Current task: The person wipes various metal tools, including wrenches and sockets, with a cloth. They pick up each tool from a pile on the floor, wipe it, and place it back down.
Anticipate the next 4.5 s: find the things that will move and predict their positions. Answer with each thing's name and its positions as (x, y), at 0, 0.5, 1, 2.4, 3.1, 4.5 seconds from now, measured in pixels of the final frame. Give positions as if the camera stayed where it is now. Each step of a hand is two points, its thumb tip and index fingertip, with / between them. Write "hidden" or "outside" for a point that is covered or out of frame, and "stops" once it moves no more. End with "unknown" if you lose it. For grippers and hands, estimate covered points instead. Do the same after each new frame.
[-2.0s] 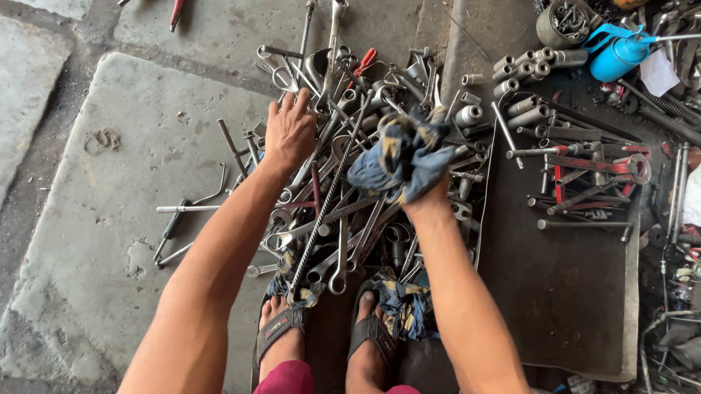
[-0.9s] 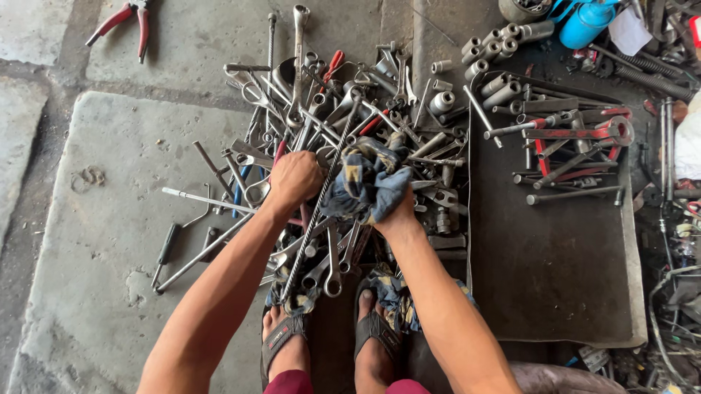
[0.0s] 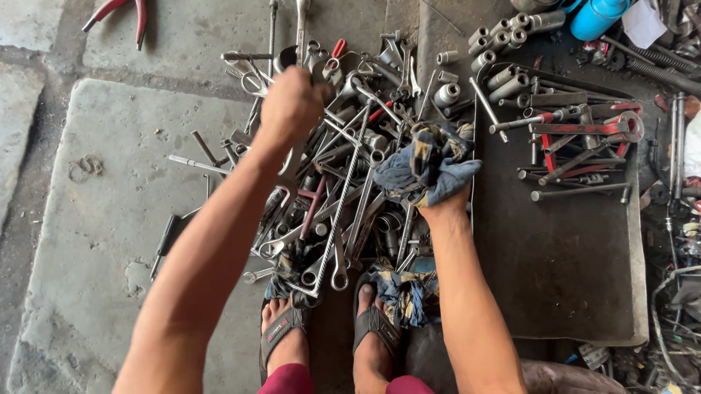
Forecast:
blue and yellow cloth: (425, 166) (423, 155) (389, 123) (350, 194) (378, 87) (404, 211)
long thin metal file: hidden hidden (413, 80) (353, 61) hidden (443, 169)
large open-end wrench: (291, 164) hidden hidden hidden (236, 208) (236, 208)
left hand: (322, 85)/(317, 87) (365, 98)/(369, 102) unknown
right hand: (464, 148)/(433, 133) (451, 131)/(428, 120) (440, 99)/(413, 101) (364, 168)/(356, 184) (411, 67)/(405, 82) (429, 193)/(423, 191)

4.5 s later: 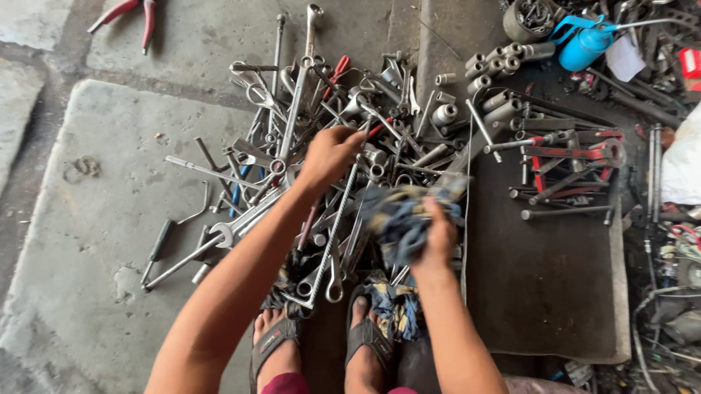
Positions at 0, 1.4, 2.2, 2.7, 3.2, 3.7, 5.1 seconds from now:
blue and yellow cloth: (405, 219) (438, 93) (564, 58) (545, 90) (523, 102) (515, 108) (349, 185)
long thin metal file: (451, 177) (555, 187) stops
steel T-handle wrench: hidden hidden hidden hidden hidden (358, 132) (353, 97)
red T-handle wrench: (310, 221) hidden (342, 135) (365, 159) (365, 151) stops
long T-handle socket wrench: hidden (268, 217) (372, 46) (342, 166) (305, 179) hidden hidden
left hand: (364, 133)/(363, 136) (343, 145)/(340, 144) (362, 73)/(359, 63) (376, 38)/(379, 37) (319, 105)/(321, 105) (337, 116)/(347, 112) (351, 65)/(349, 59)
right hand: (431, 203)/(424, 201) (482, 69)/(457, 61) (549, 60)/(522, 52) (573, 68)/(548, 60) (566, 79)/(543, 70) (562, 76)/(540, 67) (352, 156)/(344, 163)

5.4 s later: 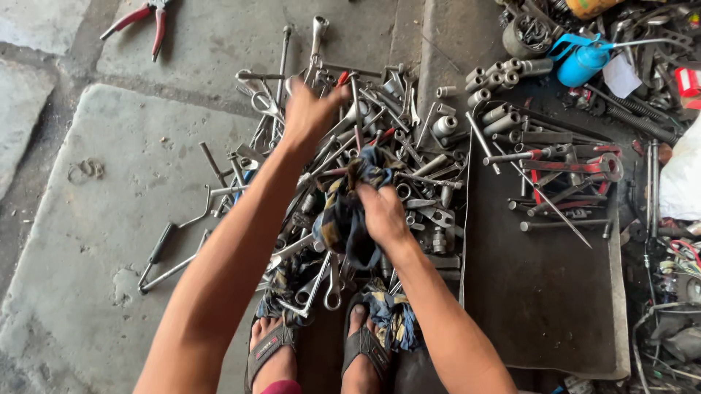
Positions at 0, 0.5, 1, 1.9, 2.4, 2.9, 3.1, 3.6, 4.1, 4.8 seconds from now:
blue and yellow cloth: (353, 206) (356, 205) (432, 110) (395, 187) (389, 196) (391, 188) (364, 204) (353, 217) (392, 228) (529, 189)
steel T-handle wrench: (357, 115) (344, 100) (371, 112) (361, 166) (350, 171) (351, 169) (335, 172) (385, 157) (434, 142) hidden
left hand: (349, 97)/(329, 89) (362, 129)/(357, 136) (348, 129)/(350, 126) (334, 172)/(339, 166) (325, 176)/(330, 171) (314, 171)/(323, 164) (303, 157)/(312, 151) (310, 116)/(313, 120) (396, 153)/(410, 146) (415, 142)/(413, 144)
right hand: (359, 181)/(349, 184) (363, 192)/(362, 192) (425, 107)/(416, 114) (406, 146)/(384, 154) (399, 164)/(382, 178) (407, 166)/(395, 177) (358, 185)/(353, 201) (353, 202)/(369, 192) (411, 190)/(407, 190) (573, 166)/(568, 159)

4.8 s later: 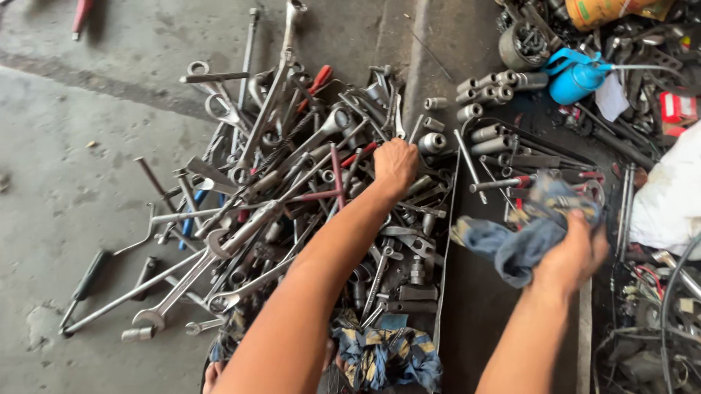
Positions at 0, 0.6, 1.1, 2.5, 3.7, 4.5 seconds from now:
blue and yellow cloth: (526, 230) (398, 160) (378, 172) (363, 211) (341, 253) (308, 279)
short slim steel tool: (400, 137) (391, 188) (359, 240) (356, 265) (343, 255) (314, 277)
left hand: (406, 154)/(404, 156) (391, 187)/(387, 175) (362, 251)/(359, 246) (350, 249)/(350, 241) (334, 197)/(333, 198) (323, 192)/(310, 204)
right hand: (578, 213)/(572, 203) (416, 158)/(396, 147) (404, 156)/(387, 157) (368, 211)/(360, 202) (342, 248)/(339, 222) (313, 272)/(311, 250)

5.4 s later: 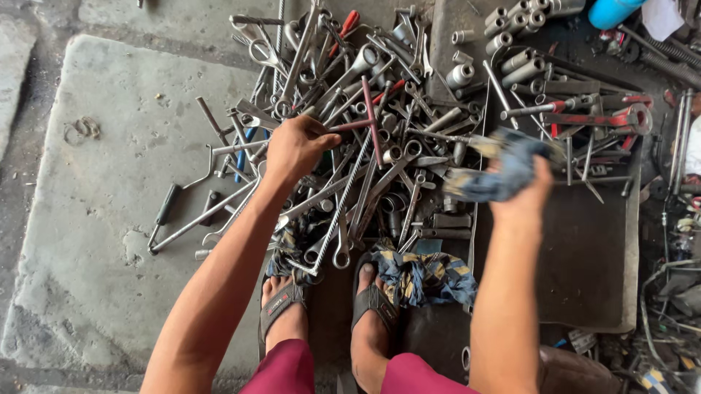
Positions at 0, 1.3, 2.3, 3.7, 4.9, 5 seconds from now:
blue and yellow cloth: (502, 166) (396, 80) (401, 70) (434, 79) (385, 135) (388, 124)
green-handled screwdriver: hidden hidden (325, 159) (348, 154) (312, 70) (333, 69)
red T-handle wrench: (372, 120) (372, 120) (384, 143) (413, 112) stops
long T-handle socket wrench: hidden (337, 128) (393, 165) (440, 115) stops
left hand: (335, 138)/(325, 136) (345, 161)/(319, 156) (411, 176)/(383, 188) (340, 157)/(344, 138) (332, 77)/(328, 82) (352, 82)/(344, 82)
right hand: (542, 157)/(519, 145) (423, 57)/(401, 59) (426, 41)/(410, 66) (471, 53)/(448, 75) (400, 110)/(383, 118) (402, 97)/(383, 107)

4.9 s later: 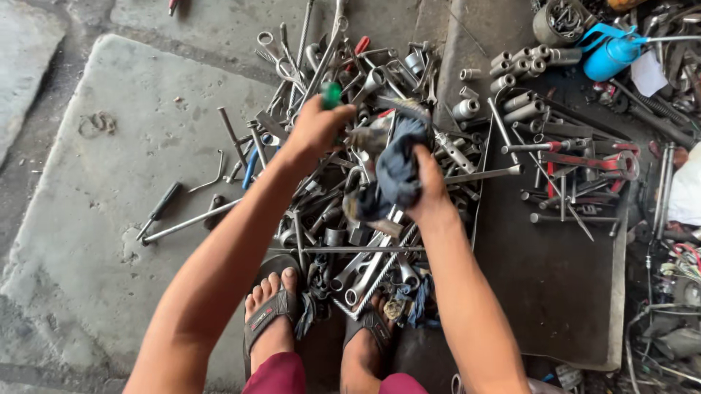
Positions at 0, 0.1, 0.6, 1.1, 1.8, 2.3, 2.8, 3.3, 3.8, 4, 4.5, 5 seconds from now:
blue and yellow cloth: (394, 164) (398, 155) (379, 159) (381, 176) (381, 183) (368, 191) (402, 160) (429, 170) (427, 176) (382, 206) (385, 216) (385, 215)
green-handled screwdriver: (332, 98) (352, 100) (366, 91) (378, 109) (373, 128) (359, 142) (380, 175) (366, 192) (355, 168) (357, 149) (337, 122) (349, 127)
left hand: (350, 107)/(344, 111) (368, 113)/(360, 112) (375, 103)/(371, 100) (393, 125)/(387, 124) (380, 138)/(375, 138) (372, 146)/(366, 150) (383, 187)/(381, 184) (379, 209)/(376, 209) (377, 180)/(374, 182) (374, 150)/(372, 156) (325, 102)/(341, 104) (345, 113)/(352, 116)
right hand: (410, 143)/(393, 149) (414, 132)/(395, 139) (384, 152)/(380, 139) (390, 145)/(374, 149) (379, 173)/(370, 170) (360, 198)/(353, 202) (393, 165)/(388, 161) (432, 154)/(422, 155) (421, 170)/(412, 175) (377, 200)/(374, 196) (381, 210)/(378, 215) (382, 208)/(376, 211)

